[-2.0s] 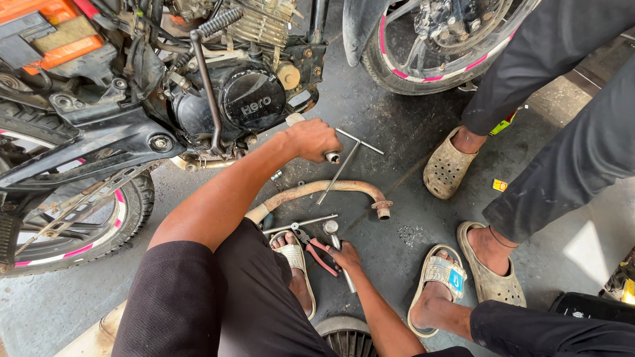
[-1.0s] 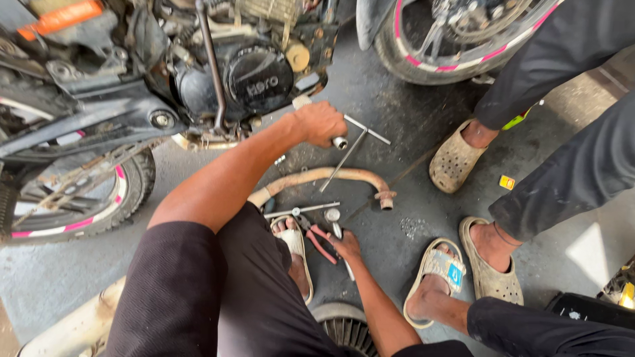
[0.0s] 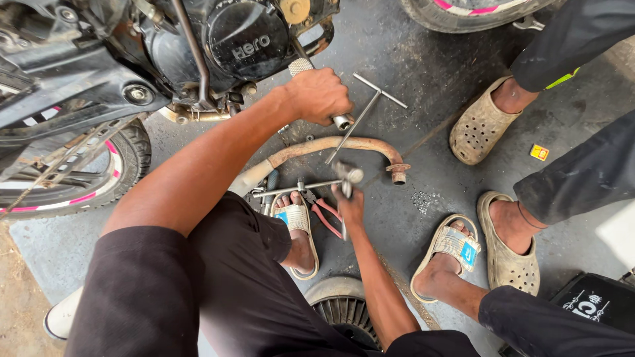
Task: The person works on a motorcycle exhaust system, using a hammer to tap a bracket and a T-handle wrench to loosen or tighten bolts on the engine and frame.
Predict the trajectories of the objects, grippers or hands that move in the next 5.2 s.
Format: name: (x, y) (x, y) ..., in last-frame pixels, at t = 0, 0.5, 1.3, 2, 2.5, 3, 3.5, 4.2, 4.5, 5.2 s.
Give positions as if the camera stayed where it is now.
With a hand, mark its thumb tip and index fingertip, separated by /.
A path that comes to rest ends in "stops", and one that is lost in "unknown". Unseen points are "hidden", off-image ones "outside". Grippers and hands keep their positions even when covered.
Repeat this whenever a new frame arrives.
steel hammer: (347, 184) (373, 166) (367, 159) (375, 160) (376, 160) (366, 156) (423, 229) (365, 158) (360, 156) (355, 156)
metal socket wrench: (330, 106) (329, 101) (327, 99) (330, 100) (329, 100) (327, 96) (327, 98) (326, 96) (325, 98) (318, 92)
right hand: (334, 187)/(337, 191) (346, 158)/(350, 164) (340, 157)/(346, 164) (343, 156)/(348, 162) (344, 156)/(349, 161) (335, 156)/(338, 163) (382, 190)/(377, 192) (335, 154)/(342, 161) (327, 152)/(334, 159) (326, 152)/(329, 161)

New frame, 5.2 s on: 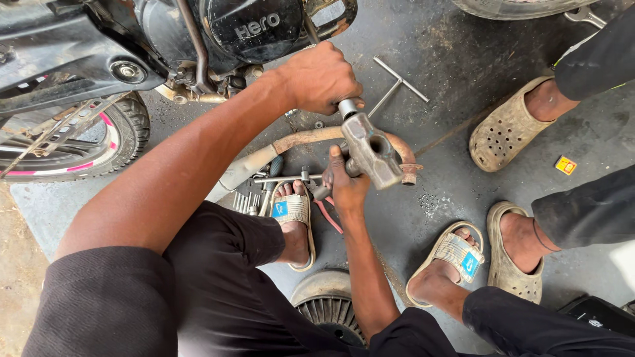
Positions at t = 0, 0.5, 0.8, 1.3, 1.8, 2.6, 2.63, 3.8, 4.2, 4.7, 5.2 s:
steel hammer: (367, 156) (393, 227) (382, 152) (368, 166) (441, 285) (368, 160) (372, 176) (399, 166) (370, 150) (375, 149) (383, 149)
left hand: (349, 108)/(336, 95) (352, 110)/(335, 98) (342, 99)/(339, 92) (337, 98)/(347, 90) (338, 97)/(341, 89) (343, 95)/(335, 90) (343, 92)/(332, 88) (352, 96)/(340, 83) (347, 99)/(337, 86) stops
right hand: (335, 149)/(337, 158) (354, 194)/(359, 186) (353, 161)/(364, 156) (357, 159)/(355, 173) (380, 205)/(379, 203) (326, 169)/(321, 172) (319, 171)/(318, 181) (343, 166)/(349, 182) (328, 153)/(337, 170) (331, 154)/(338, 174) (340, 155)/(347, 171)

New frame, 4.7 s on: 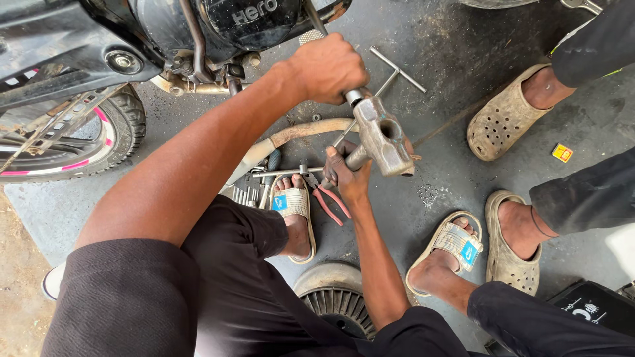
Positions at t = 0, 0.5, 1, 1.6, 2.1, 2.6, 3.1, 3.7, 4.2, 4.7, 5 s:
steel hammer: (377, 141) (387, 144) (360, 171) (350, 181) (344, 213) stops
metal socket wrench: (336, 66) (335, 66) (338, 66) (343, 69) (343, 76) (342, 81) (336, 85) (348, 161) (314, 142) (296, 201) (271, 203)
left hand: (343, 91)/(336, 84) (346, 91)/(340, 81) (346, 92)/(342, 80) (353, 95)/(341, 83) (348, 98)/(337, 86) (346, 102)/(342, 89) (344, 109)/(336, 98) (338, 167)/(339, 158) (341, 149)/(325, 136) (351, 170)/(331, 160) (326, 170)/(305, 169)
right hand: (329, 147)/(337, 167) (339, 147)/(345, 163) (343, 174)/(350, 186) (339, 189)/(347, 193) (354, 161)/(359, 164) (363, 292)/(372, 287) outside (379, 133)/(381, 135) (361, 154)/(361, 156) (353, 153)/(353, 155) (348, 152)/(348, 153)

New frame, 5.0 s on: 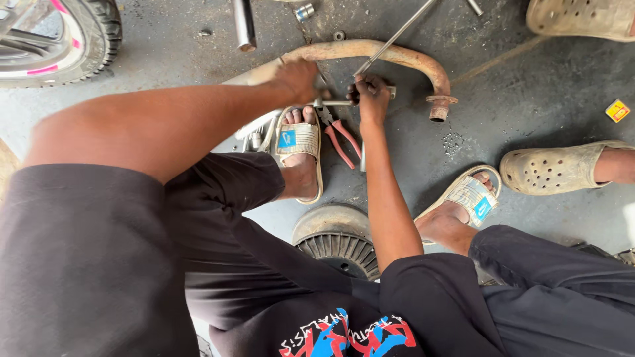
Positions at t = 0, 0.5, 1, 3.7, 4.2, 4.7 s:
long socket extension bar: hidden hidden outside outside outside (395, 10)
left hand: (329, 97)/(305, 93) (328, 12)/outside (352, 7)/outside unknown
right hand: (357, 78)/(357, 80) (344, 65)/(342, 66) (420, 32)/(417, 36) (425, 21)/(396, 13) (425, 23)/(396, 16) (438, 36)/(399, 16)

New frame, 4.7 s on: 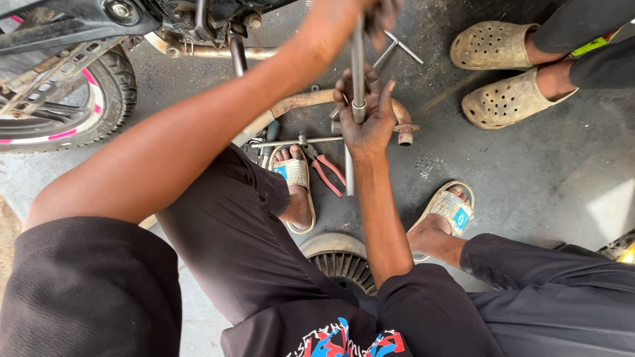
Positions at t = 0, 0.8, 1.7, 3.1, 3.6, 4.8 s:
long socket extension bar: (357, 61) (347, 44) (343, 32) (400, 22) outside outside
sliding T-handle bar: (301, 141) (301, 141) (348, 107) (516, 58) (502, 23) (476, 15)
left hand: outside/(381, 16) (360, 55)/(343, 45) (294, 58)/(280, 48) outside outside outside
right hand: (393, 77)/(361, 66) (323, 102)/(324, 93) (354, 109)/(340, 116) (435, 87)/(423, 39) (454, 40)/outside outside

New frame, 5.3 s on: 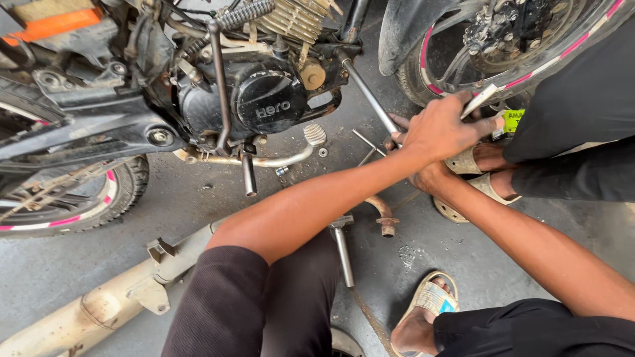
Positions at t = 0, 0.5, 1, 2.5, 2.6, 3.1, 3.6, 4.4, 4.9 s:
long socket extension bar: (373, 101) (375, 96) (372, 88) (395, 122) (395, 121) (367, 80) (369, 86) stops
sliding T-handle bar: (451, 121) (431, 113) (405, 126) (405, 124) (405, 125) (390, 115) (377, 107) (379, 118) (379, 118)
left hand: (503, 129)/(473, 110) (471, 97)/(448, 113) (414, 117)/(416, 135) (410, 109)/(402, 98) (409, 110)/(401, 100) (425, 135)/(441, 121) (421, 149)/(433, 135) (404, 169)/(420, 161) (402, 157)/(402, 146)
right hand: (409, 126)/(392, 115) (401, 133)/(402, 106) (405, 147)/(409, 144) (394, 149)/(400, 132) (396, 148)/(398, 130) (396, 145)/(394, 118) (389, 151)/(383, 131) (385, 152)/(394, 140) (390, 151)/(396, 141)

